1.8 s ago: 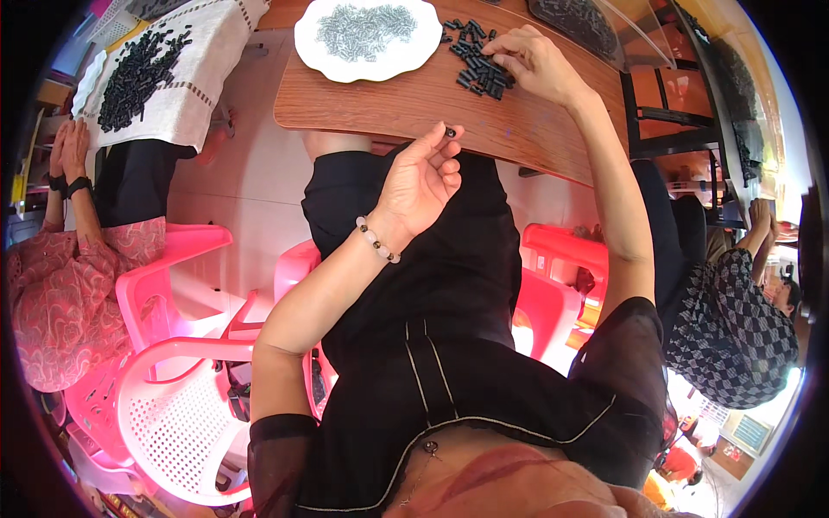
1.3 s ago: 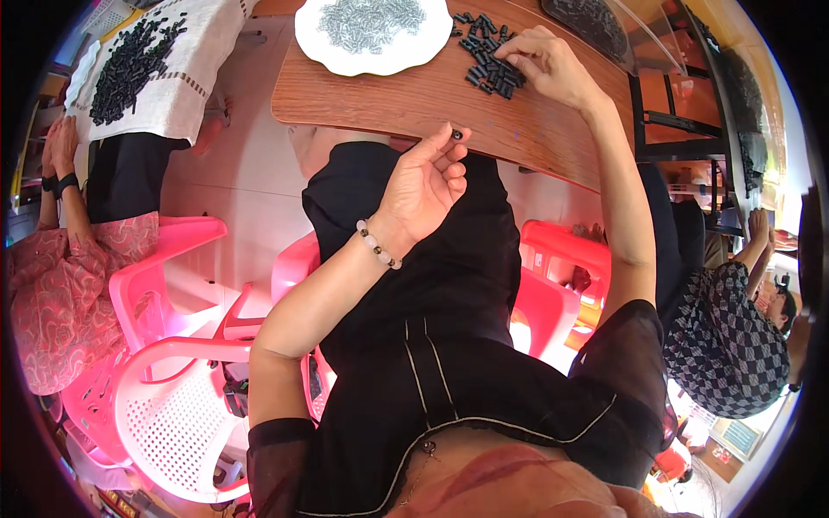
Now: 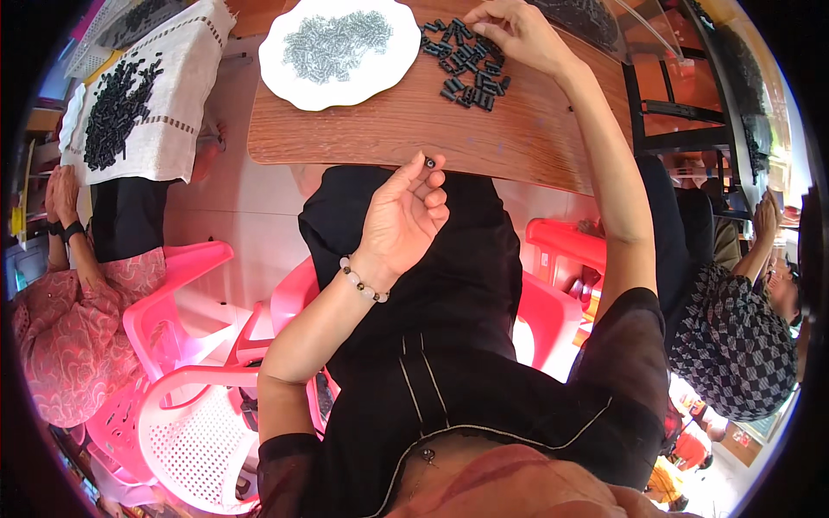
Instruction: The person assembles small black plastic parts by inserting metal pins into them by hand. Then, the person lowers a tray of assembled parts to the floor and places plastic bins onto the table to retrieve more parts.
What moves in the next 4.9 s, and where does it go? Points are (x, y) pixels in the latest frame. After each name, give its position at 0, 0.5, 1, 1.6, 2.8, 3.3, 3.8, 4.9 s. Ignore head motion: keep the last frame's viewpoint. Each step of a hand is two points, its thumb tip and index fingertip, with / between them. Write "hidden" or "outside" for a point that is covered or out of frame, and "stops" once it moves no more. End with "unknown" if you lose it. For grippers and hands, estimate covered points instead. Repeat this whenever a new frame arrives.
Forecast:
small black plastic sleeve: (430, 162) (427, 162) (416, 174) (397, 203) (386, 212) (394, 172) (420, 169) (445, 169)
small black plastic plug: hidden hidden hidden hidden (413, 181) (429, 177) (443, 180) (462, 183)
left hand: (414, 156)/(437, 161) (412, 156)/(435, 161) (399, 169)/(420, 172) (383, 198)/(404, 202) (370, 204)/(396, 209) (374, 167)/(402, 169) (399, 167)/(428, 163) (432, 166)/(454, 165)
right hand: (486, 24)/(476, 19) (474, 30)/(467, 22) (451, 34)/(452, 23) (430, 49)/(426, 39) (420, 191)/(412, 174) (431, 189)/(436, 174) (457, 183)/(455, 174) (469, 195)/(473, 186)

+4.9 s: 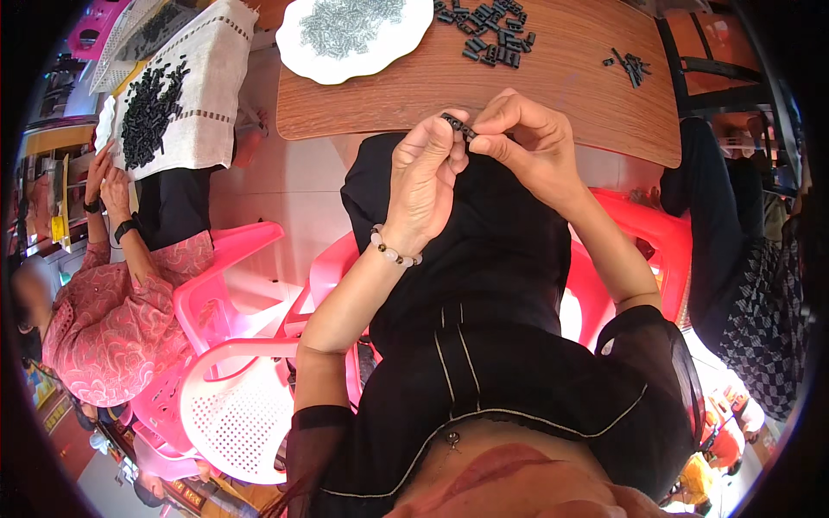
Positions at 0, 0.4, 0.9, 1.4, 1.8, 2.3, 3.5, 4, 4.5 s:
small black plastic sleeve: (452, 122) (454, 125) (452, 133) (453, 138) (461, 147) (465, 147) hidden hidden hidden
small black plastic plug: (469, 133) (469, 137) (466, 143) (467, 149) (473, 157) (474, 153) hidden hidden hidden
left hand: (436, 119)/(463, 118) (440, 123)/(464, 120) (445, 134)/(468, 132) (441, 137)/(468, 138) (449, 151)/(476, 151) (454, 151)/(480, 154) (442, 133)/(462, 118) (447, 137)/(467, 126) (442, 138)/(463, 130)
right hand: (477, 145)/(481, 135) (475, 147)/(479, 140) (470, 154)/(477, 149) (469, 154)/(473, 126) (470, 173)/(449, 140) (465, 163)/(451, 138) outside outside outside

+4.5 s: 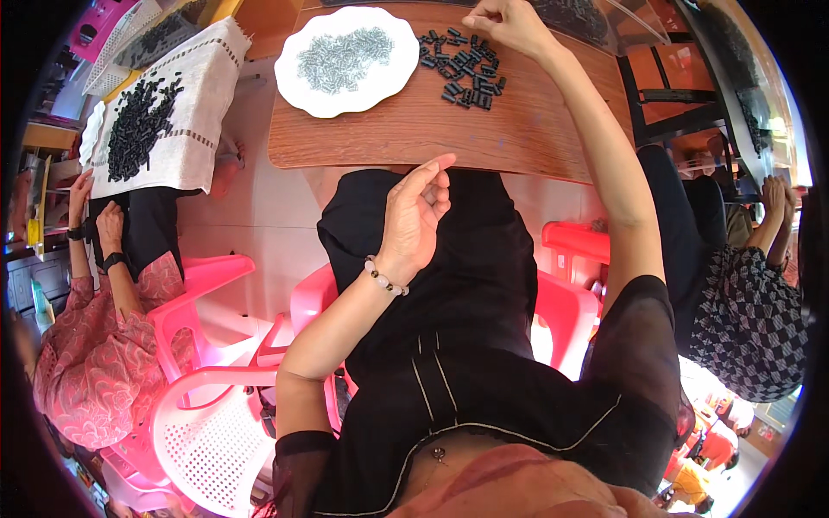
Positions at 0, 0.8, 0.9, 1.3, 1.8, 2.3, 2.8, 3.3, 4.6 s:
small black plastic sleeve: hidden hidden hidden (454, 45) (464, 164) (459, 164) (457, 164) (455, 166) (448, 169)
right hand: (478, 18)/(481, 19) (454, 27)/(467, 32) (457, 25)/(469, 31) (463, 53)/(463, 51) (470, 177)/(471, 148) (448, 99)/(439, 84) (407, 100)/(391, 87) (445, 50)/(448, 35) (432, 24)/(430, 26)

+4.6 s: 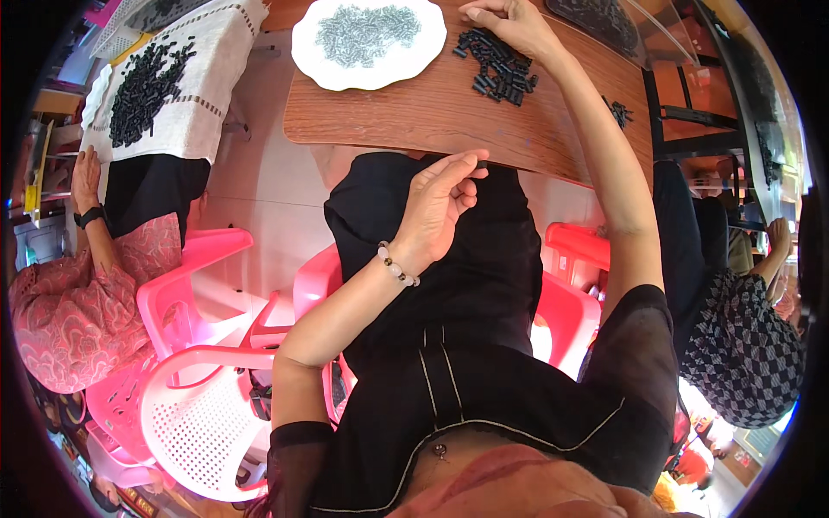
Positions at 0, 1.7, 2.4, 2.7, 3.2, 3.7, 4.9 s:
small black plastic sleeve: (481, 163) (461, 188) (460, 187) (461, 188) (462, 189) (451, 156) (458, 137)
small metal pin: hidden hidden hidden hidden (359, 64) (418, 89) (474, 156)
left hand: (467, 158)/(481, 155) (446, 181)/(467, 187) (445, 179)/(465, 185) unknown
right hand: (474, 10)/(470, 12) (385, 57)/(398, 49) (380, 57)/(389, 50) (378, 61)/(381, 53) (366, 54)/(371, 48) (428, 91)/(421, 80) (488, 153)/(490, 144)

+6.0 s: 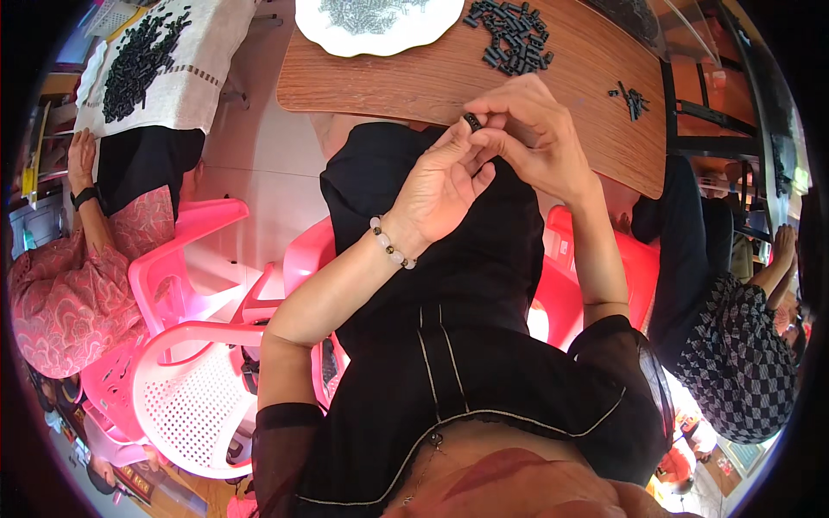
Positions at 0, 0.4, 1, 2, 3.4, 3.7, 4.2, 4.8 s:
small black plastic sleeve: (473, 123) (482, 127) (479, 129) (473, 121) (483, 138) (486, 142) (488, 148) (494, 157)
small black plastic plug: hidden hidden hidden (525, 99) (495, 153) (493, 155) (494, 160) (498, 169)
left hand: (458, 120)/(477, 116) (463, 120)/(488, 125) (463, 119)/(486, 128) (455, 115)/(478, 119) (467, 134)/(487, 130) (468, 137)/(488, 135) (473, 141)/(496, 147) (481, 148)/(493, 150)
right hand: (483, 132)/(482, 108) (488, 141)/(484, 117) (508, 11)/(509, 5) (534, 97)/(523, 94) (492, 166)/(504, 148) (492, 170)/(503, 161) (490, 172)/(503, 164) (489, 183)/(488, 140)

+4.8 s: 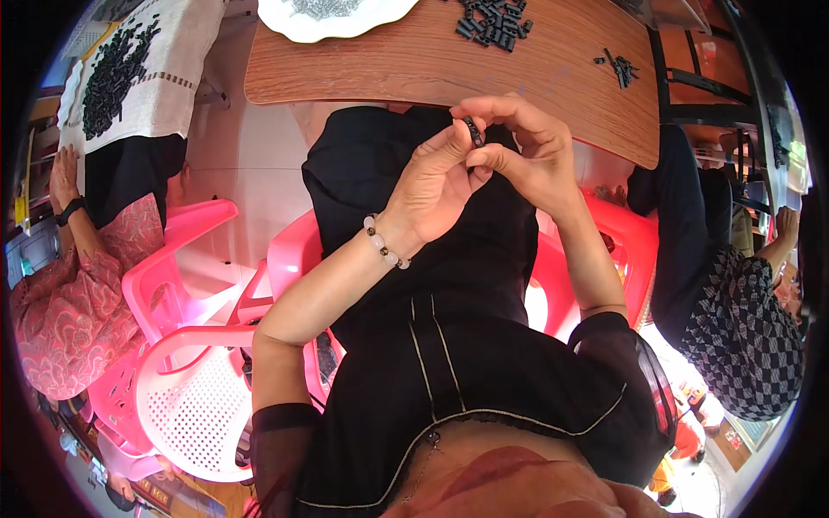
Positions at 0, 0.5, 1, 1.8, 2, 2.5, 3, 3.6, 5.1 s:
small black plastic sleeve: (473, 129) (475, 134) (479, 136) (501, 134) (506, 133) (499, 123) (501, 129) (490, 136) (504, 149)
small black plastic plug: (478, 142) (481, 144) (483, 146) (511, 148) (514, 148) (512, 135) (515, 140) (501, 147) (508, 156)
left hand: (458, 121)/(472, 123) (458, 127)/(477, 128) (464, 133)/(482, 134) (474, 119)/(501, 131) (480, 117)/(505, 129) (474, 117)/(501, 120) (489, 127)/(510, 126) (474, 136)/(499, 140) (488, 147)/(507, 155)
right hand: (469, 159)/(465, 112) (473, 158)/(465, 119) (474, 161)/(470, 125) (502, 164)/(495, 120) (507, 165)/(504, 114) (510, 150)/(526, 133) (512, 156)/(529, 146) (495, 164)/(514, 150) (497, 175)/(489, 138)

